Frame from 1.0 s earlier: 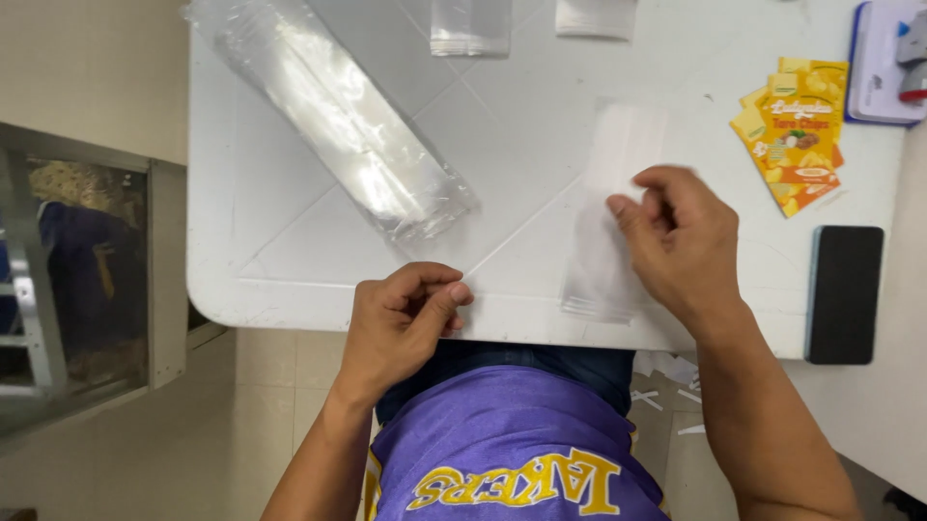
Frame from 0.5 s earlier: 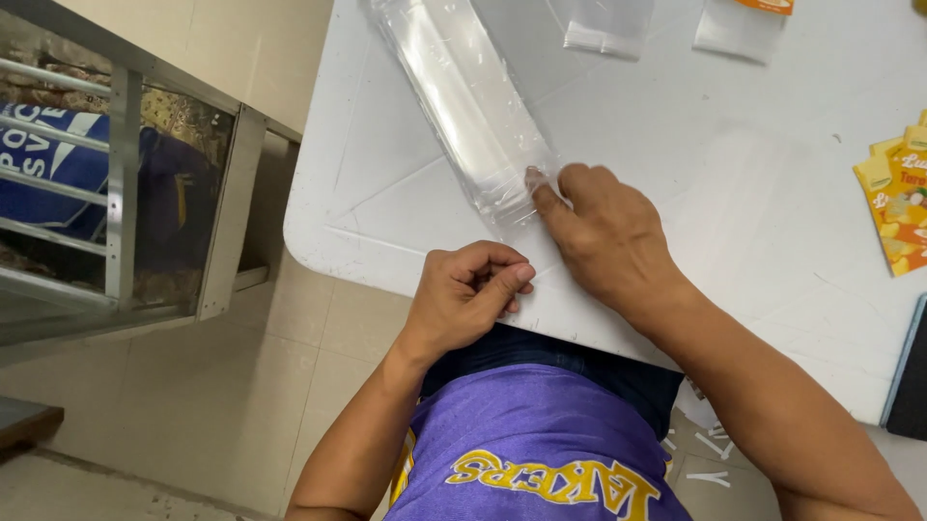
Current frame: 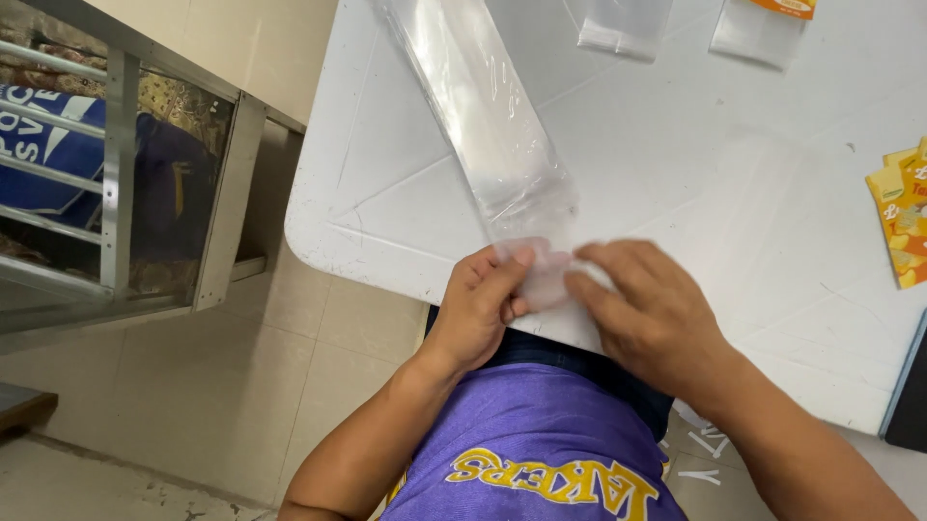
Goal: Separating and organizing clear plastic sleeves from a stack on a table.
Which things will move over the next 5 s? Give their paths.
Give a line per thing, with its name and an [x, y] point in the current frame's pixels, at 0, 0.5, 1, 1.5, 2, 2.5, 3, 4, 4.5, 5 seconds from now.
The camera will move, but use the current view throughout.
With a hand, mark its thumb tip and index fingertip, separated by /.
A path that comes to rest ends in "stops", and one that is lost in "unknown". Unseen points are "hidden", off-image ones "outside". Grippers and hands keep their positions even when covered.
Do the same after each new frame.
small stack of clear plastic sleeves: [746, 232] [746, 232] [746, 232] [746, 232] [746, 232] [746, 232] [746, 232] [789, 256] [767, 269] [828, 288]
single clear plastic sleeve: [503, 181] [642, 282] [689, 262] [745, 237] hidden hidden hidden hidden hidden hidden
single clear plastic sleeve: hidden hidden hidden hidden hidden [485, 116] [776, 247] hidden hidden hidden
left hand: [541, 243]/[560, 255] [637, 343]/[650, 312] [667, 353]/[654, 338] [637, 302]/[629, 282] [520, 253]/[517, 261] [536, 269]/[531, 283] [616, 320]/[608, 313] [739, 260]/[757, 196] [743, 226]/[797, 127] [829, 226]/[842, 192]
right hand: [576, 287]/[563, 278] [699, 314]/[709, 273] [776, 271]/[819, 254] [778, 253]/[825, 228] [555, 202]/[545, 193] [549, 218]/[554, 223] outside [745, 321]/[795, 279] [736, 318]/[781, 282] [780, 340]/[847, 292]

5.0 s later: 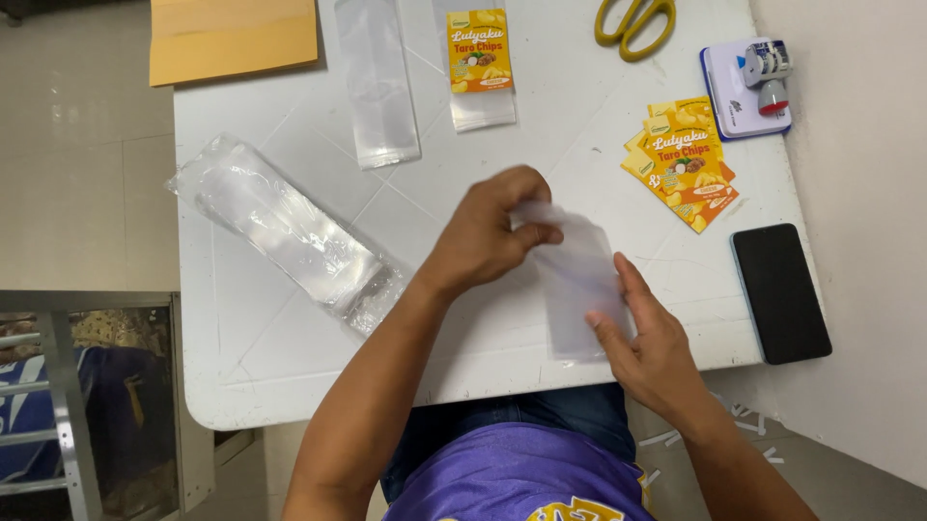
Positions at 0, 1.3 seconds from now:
small stack of clear plastic sleeves: [578, 278] [547, 74]
left hand: [560, 231]/[549, 206] [494, 180]/[483, 131]
right hand: [599, 326]/[623, 267] [580, 113]/[595, 97]

